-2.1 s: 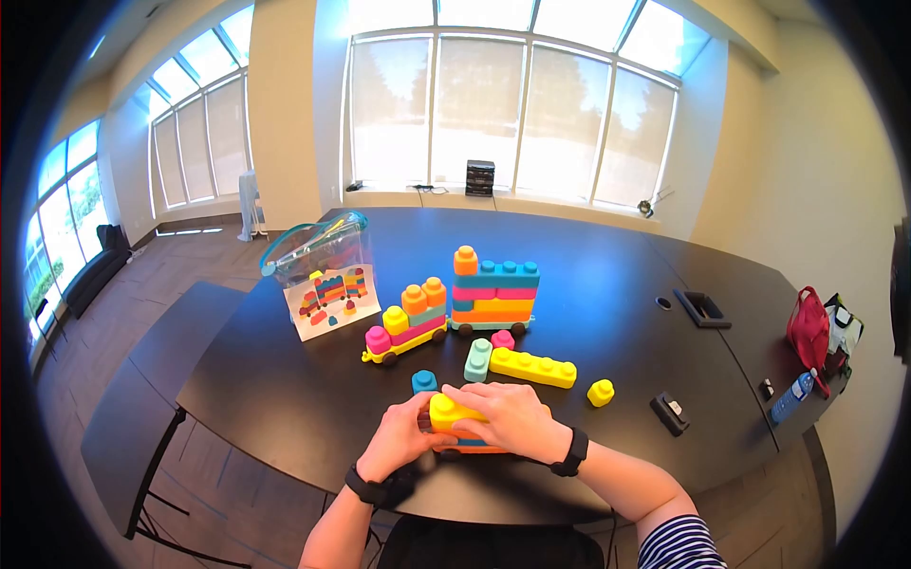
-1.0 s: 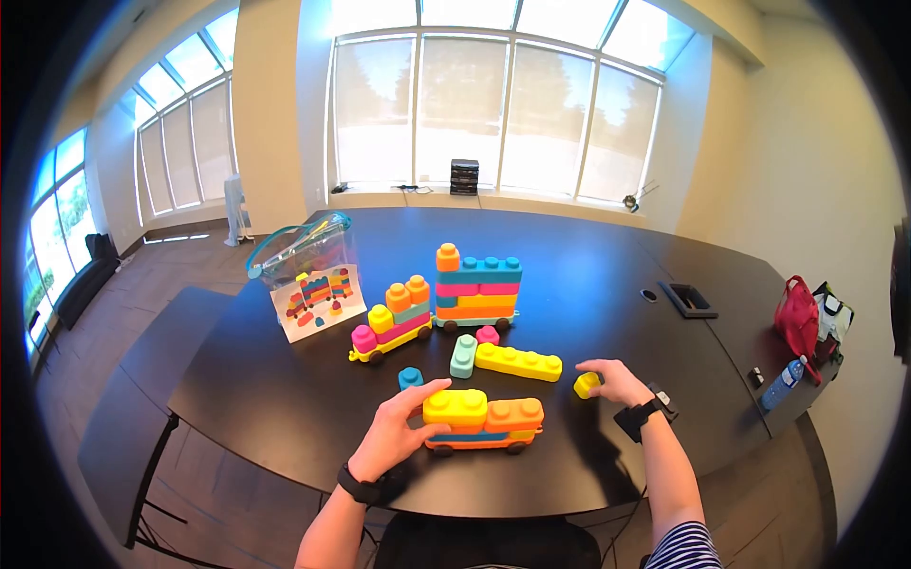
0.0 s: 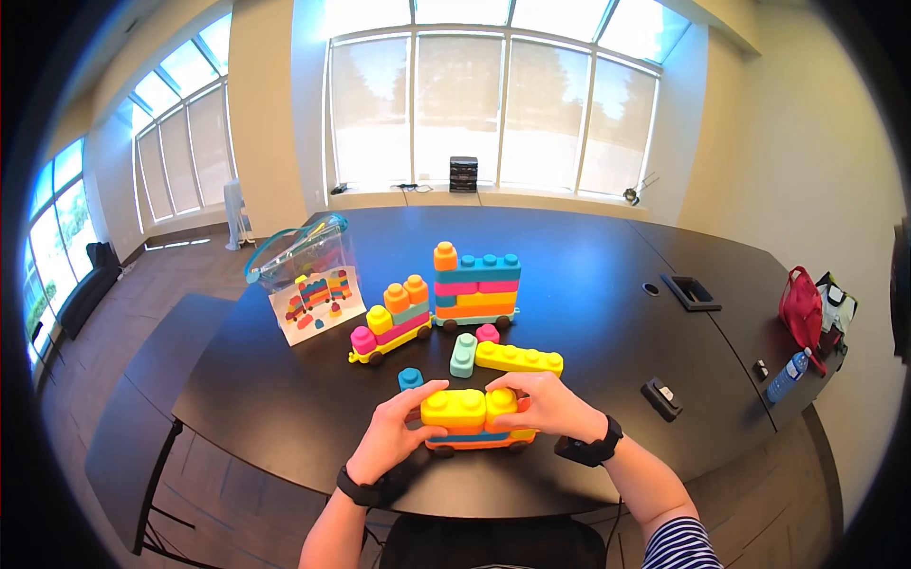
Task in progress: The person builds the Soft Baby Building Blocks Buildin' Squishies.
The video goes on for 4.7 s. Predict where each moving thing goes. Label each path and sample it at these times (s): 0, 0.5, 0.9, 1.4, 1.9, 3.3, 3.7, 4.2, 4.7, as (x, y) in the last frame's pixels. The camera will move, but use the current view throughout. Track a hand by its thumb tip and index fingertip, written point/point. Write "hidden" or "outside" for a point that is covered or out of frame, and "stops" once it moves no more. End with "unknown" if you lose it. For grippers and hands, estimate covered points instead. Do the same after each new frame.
orange wheeled block train car: (481, 437) (479, 438) (460, 439) (433, 437) (446, 437) (480, 442) stops
yellow two-stud block: (454, 407) (453, 407) (422, 410) (392, 409) (410, 409) (448, 411) (449, 412) (451, 422) (451, 423)
small yellow one-stud block: (501, 405) (499, 406) (470, 410) (438, 412) (456, 409) (497, 411) (497, 411) (498, 420) (499, 422)
small blue one-stud block: (410, 378) (410, 378) (410, 378) (411, 381) (490, 346) (530, 409) (530, 408) (527, 419) (525, 422)
long yellow four-stud block: (520, 360) (520, 360) (520, 360) (520, 360) (520, 360) (520, 360) (512, 360) (480, 395) (477, 398)
left hand: (444, 432)/(447, 381) (444, 432)/(446, 382) (414, 432)/(415, 389) (385, 432)/(386, 390) (402, 432)/(402, 390) (440, 435)/(434, 394) (440, 436)/(436, 393) (442, 434)/(431, 383) (441, 434)/(429, 378)
right hand: (495, 421)/(491, 389) (491, 426)/(491, 390) (492, 398)/(479, 374) (428, 383)/(392, 375) (490, 365)/(484, 334) (547, 359)/(543, 334) (532, 373)/(527, 347) (513, 405)/(495, 370) (507, 411)/(485, 382)

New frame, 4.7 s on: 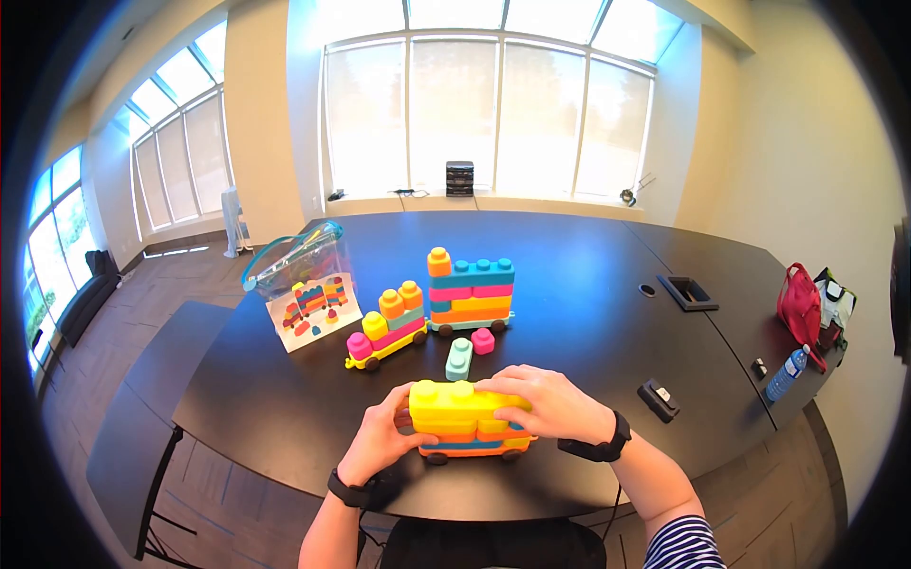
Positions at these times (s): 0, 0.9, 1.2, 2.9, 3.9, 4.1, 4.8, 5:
mint green two-stud block: (458, 358) (458, 358) (459, 357) (480, 384) (484, 392) stops
small pink one-stud block: (483, 340) (482, 344) (476, 345) (575, 389) (575, 389) (569, 395) (551, 387) (546, 392)
right hand: (500, 414)/(478, 386) (486, 362)/(454, 335) (477, 365)/(450, 347) (493, 403)/(483, 371) (560, 380)/(559, 348) (560, 407)/(557, 378) (530, 400)/(527, 359) (528, 408)/(523, 368)

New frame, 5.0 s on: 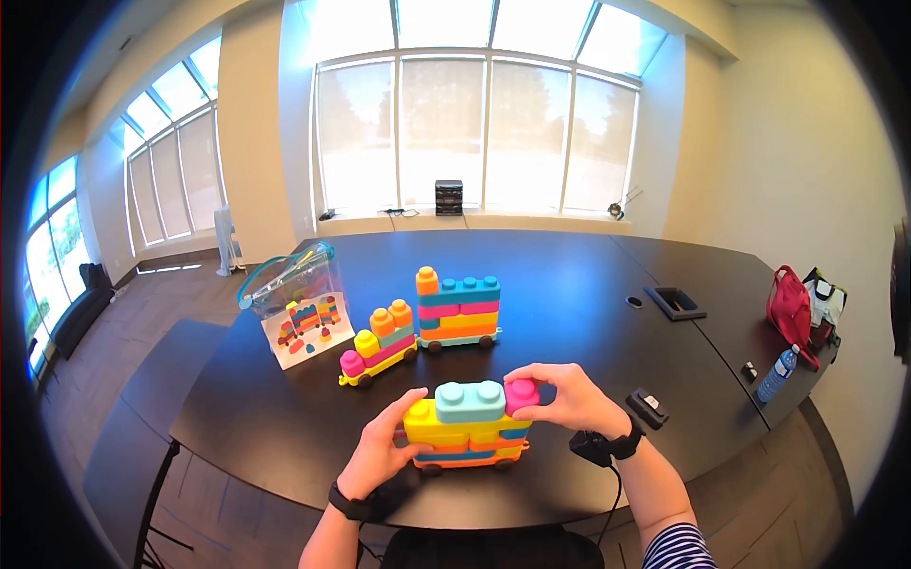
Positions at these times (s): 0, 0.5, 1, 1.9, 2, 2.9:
orange wheeled block train car: (468, 455) (470, 456) (510, 427) (546, 345) stops
yellow two-stud block: (438, 437) (442, 437) (489, 405) (532, 321) stops
small yellow one-stud block: (484, 435) (486, 436) (531, 402) (561, 327) stops
small blue one-stud block: (512, 432) (513, 433) (558, 399) (582, 330) stops
long yellow four-stud block: (468, 425) (472, 426) (519, 391) (555, 313) (554, 313) (548, 310)
mint green two-stud block: (470, 401) (472, 401) (523, 370) (558, 295) (558, 294) (550, 292)
small pink one-stud block: (521, 395) (525, 397) (574, 363) (596, 290) stops
left hand: (430, 449)/(425, 391) (432, 449)/(426, 391) (464, 441)/(458, 355) (481, 316)/(479, 282) (479, 314)/(476, 282) (483, 307)/(484, 266)
right hand: (514, 417)/(508, 380) (511, 440)/(508, 397) (544, 417)/(542, 387) (569, 344)/(577, 330) stops

